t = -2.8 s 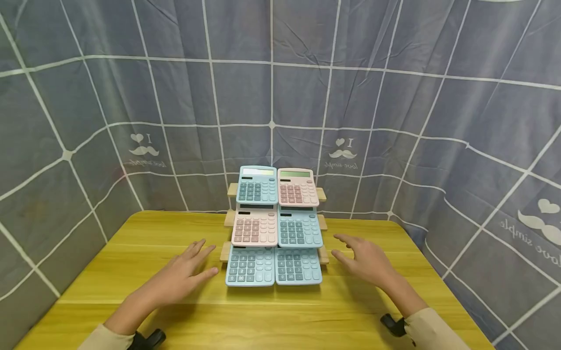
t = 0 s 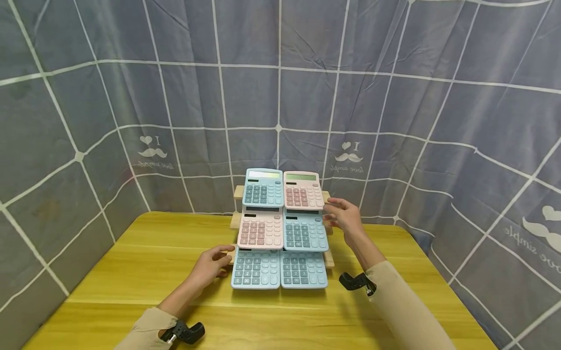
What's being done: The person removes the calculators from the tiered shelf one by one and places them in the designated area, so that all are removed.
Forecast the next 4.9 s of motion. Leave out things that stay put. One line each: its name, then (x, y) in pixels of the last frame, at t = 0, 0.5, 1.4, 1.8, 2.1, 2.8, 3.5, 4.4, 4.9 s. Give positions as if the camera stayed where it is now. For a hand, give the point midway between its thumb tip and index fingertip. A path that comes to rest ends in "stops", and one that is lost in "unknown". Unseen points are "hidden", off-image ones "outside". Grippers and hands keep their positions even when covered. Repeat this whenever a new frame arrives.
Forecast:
pink calculator: (303, 191) (303, 191) (303, 190) (303, 191) (303, 190) (303, 191) (304, 191) (308, 188) (316, 187)

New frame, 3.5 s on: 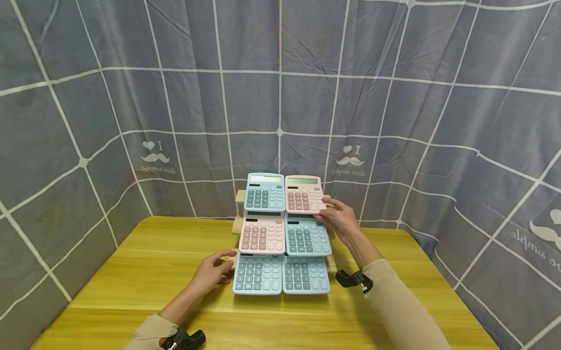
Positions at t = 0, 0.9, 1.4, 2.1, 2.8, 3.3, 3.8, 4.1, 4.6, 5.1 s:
pink calculator: (305, 194) (310, 192) (318, 191) (330, 192) (340, 194) (353, 199) (360, 205) (366, 209) (374, 215) (379, 221)
right hand: (318, 204) (324, 202) (333, 201) (346, 204) (356, 206) (370, 211) (379, 216) (383, 220) (391, 227) (394, 233)

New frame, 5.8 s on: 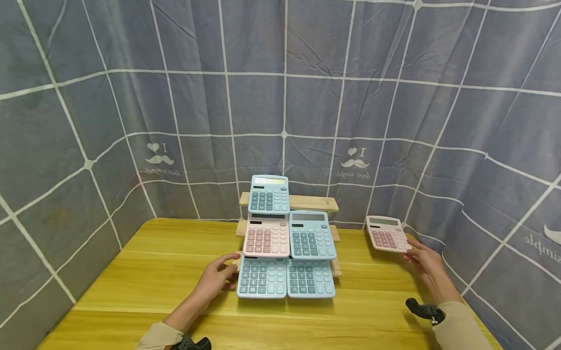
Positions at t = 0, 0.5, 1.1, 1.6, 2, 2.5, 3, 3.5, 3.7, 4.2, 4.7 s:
right hand: (407, 247) (406, 253) (409, 256) (410, 257) (409, 257) (412, 258) (412, 257) (412, 257) (412, 255) (400, 240) (382, 225)

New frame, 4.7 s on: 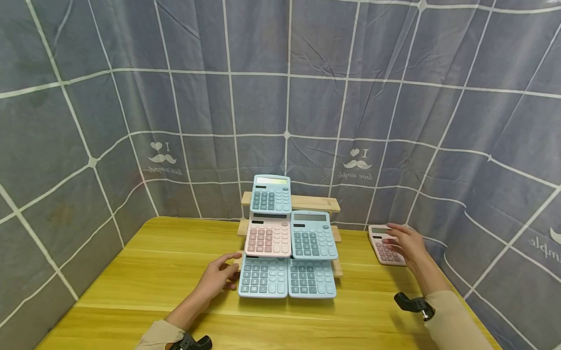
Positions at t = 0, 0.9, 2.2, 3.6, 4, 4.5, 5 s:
right hand: (384, 226) (349, 212) (299, 204) (284, 205) (284, 204) (285, 204) (289, 204)

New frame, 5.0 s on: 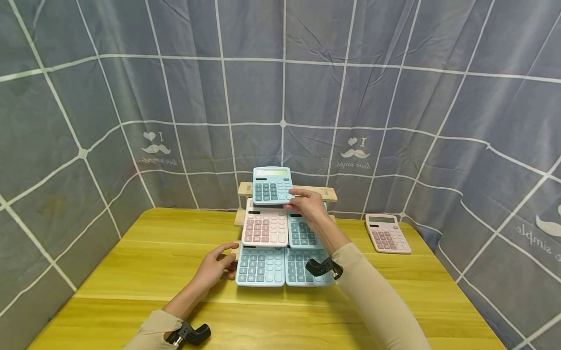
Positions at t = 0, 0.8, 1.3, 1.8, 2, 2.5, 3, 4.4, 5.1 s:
light blue calculator: (273, 186) (285, 181) (298, 180) (311, 181) (315, 182) (327, 184) (342, 188) (360, 207) (357, 219)
right hand: (286, 196) (299, 193) (313, 191) (326, 192) (330, 193) (342, 196) (359, 201) (375, 219) (369, 231)

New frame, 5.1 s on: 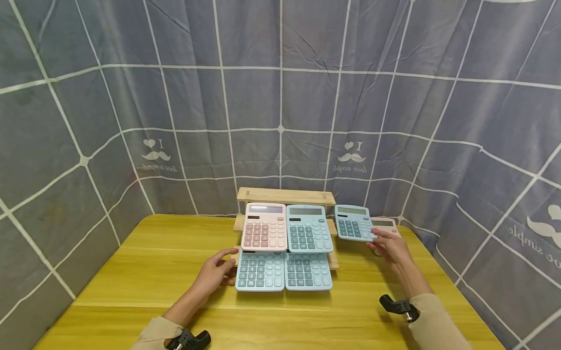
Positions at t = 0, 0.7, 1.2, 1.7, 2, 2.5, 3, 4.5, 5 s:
light blue calculator: (355, 223) (351, 231) stops
right hand: (368, 235) (364, 243) (365, 243) (365, 244) (366, 244) (370, 247) (373, 247) (355, 235) (348, 234)

